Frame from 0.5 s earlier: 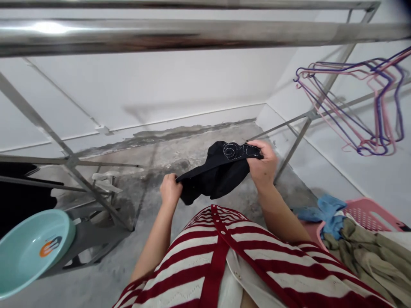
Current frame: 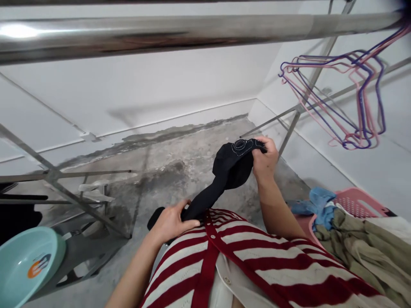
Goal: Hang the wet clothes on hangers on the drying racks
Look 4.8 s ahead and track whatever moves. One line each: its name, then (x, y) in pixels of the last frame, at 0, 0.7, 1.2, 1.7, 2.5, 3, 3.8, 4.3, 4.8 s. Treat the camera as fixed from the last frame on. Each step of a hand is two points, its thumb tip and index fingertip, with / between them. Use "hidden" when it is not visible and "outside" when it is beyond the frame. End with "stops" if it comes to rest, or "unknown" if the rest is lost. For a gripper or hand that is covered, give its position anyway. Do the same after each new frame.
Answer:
black top: (222, 178) (209, 183) (201, 202) (190, 214) (194, 187) (181, 177) (195, 185) (191, 187) (197, 196)
purple plastic hanger: (337, 92) (337, 92) (337, 92) (337, 82) (252, 178) (222, 187) (233, 186) (233, 188) (231, 182)
left hand: (188, 214)/(188, 202) (160, 186)/(162, 177) (186, 197)/(188, 192) (181, 204)/(185, 198) (175, 167)/(173, 167) (196, 173)/(198, 170) (188, 191)/(194, 184) (196, 207)/(201, 202) (198, 181)/(187, 180)
right hand: (254, 148)/(254, 141) (249, 170)/(248, 165) (306, 151)/(305, 145) (360, 110)/(353, 115) (265, 171)/(259, 168) (224, 182)/(218, 182) (240, 178)/(236, 179) (238, 181)/(234, 183) (241, 170)/(238, 171)

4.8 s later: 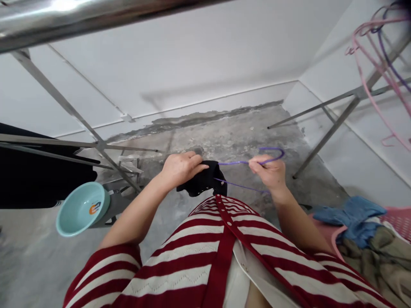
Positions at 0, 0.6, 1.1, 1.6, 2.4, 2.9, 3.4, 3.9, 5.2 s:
black top: (204, 179) (194, 172) (207, 181) (204, 175) (215, 147) (209, 167) (201, 178) (176, 190) (54, 220)
purple plastic hanger: (241, 171) (238, 144) (270, 166) (226, 161) (210, 127) (224, 149) (202, 156) (175, 174) outside
left hand: (206, 164)/(197, 162) (191, 150)/(186, 152) (204, 173)/(201, 173) (178, 167)/(176, 166) (178, 148)/(175, 146) (179, 162)/(179, 160) (163, 164)/(164, 158) (158, 172)/(162, 169) unknown
right hand: (254, 160)/(251, 160) (270, 164)/(267, 165) (219, 166)/(221, 152) unknown

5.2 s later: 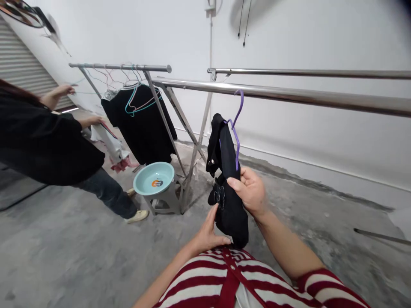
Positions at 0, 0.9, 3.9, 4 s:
black top: (227, 184) (180, 173) (209, 168) (209, 168)
purple plastic hanger: (235, 133) (182, 111) hidden hidden
right hand: (226, 178)/(230, 178) (172, 129)/(182, 135) outside/(390, 301) outside/(390, 301)

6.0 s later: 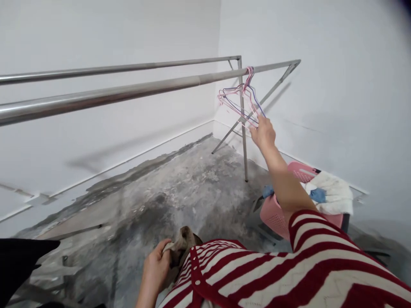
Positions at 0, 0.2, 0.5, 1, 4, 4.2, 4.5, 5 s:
khaki shirt: (182, 248) (181, 249) (181, 250) (165, 257) (155, 254) (150, 256) (149, 255) (168, 243)
light pink plastic hanger: (243, 110) (242, 105) (241, 105) (231, 152) (182, 226) (164, 230) (135, 232) (146, 238)
left hand: (165, 249)/(171, 242) (163, 249)/(168, 241) (160, 254)/(165, 243) (141, 244)/(144, 236) (147, 242)/(140, 246) (130, 252)/(123, 255) (109, 261)/(106, 263) (137, 255)/(140, 246)
right hand: (250, 129)/(255, 119) (253, 122)/(255, 114) (252, 117)/(251, 115) (234, 161)/(235, 153) (187, 232)/(183, 229) (186, 214)/(186, 215) (186, 209)/(185, 207) (191, 196)/(195, 194)

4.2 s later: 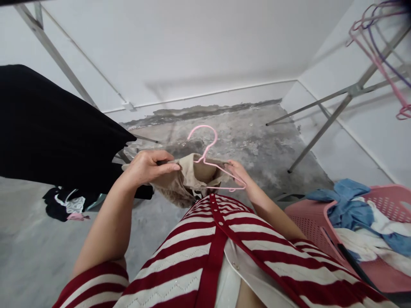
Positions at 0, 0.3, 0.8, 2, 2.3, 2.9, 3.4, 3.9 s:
khaki shirt: (187, 178) (188, 177) (202, 177) (209, 164) (209, 165) (208, 173) (208, 168) (211, 165)
light pink plastic hanger: (205, 167) (183, 156) (190, 164) (180, 157) (174, 157) (197, 165) (228, 144) (206, 146)
left hand: (179, 167)/(173, 166) (163, 164)/(161, 164) (181, 172)/(183, 167) (180, 163)/(180, 163) (167, 161)/(168, 162) (190, 170)/(191, 169) (147, 163)/(149, 165) (169, 157)/(171, 151)
right hand: (222, 165)/(221, 166) (226, 161)/(225, 159) (236, 153)/(238, 153) (249, 157)/(257, 141) (267, 149)/(263, 145) (233, 164)/(234, 169) (256, 150)/(250, 151) (242, 149)/(235, 150)

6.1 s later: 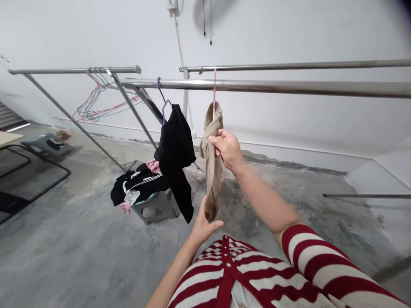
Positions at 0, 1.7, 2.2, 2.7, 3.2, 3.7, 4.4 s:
khaki shirt: (213, 158) (206, 182) stops
left hand: (222, 222)/(208, 195) (276, 257)/(272, 257) (323, 291)/(309, 285) (328, 286)/(313, 280) (340, 294)/(323, 285) (344, 297)/(328, 289) (368, 236)/(351, 222)
right hand: (209, 135)/(214, 137) outside outside unknown

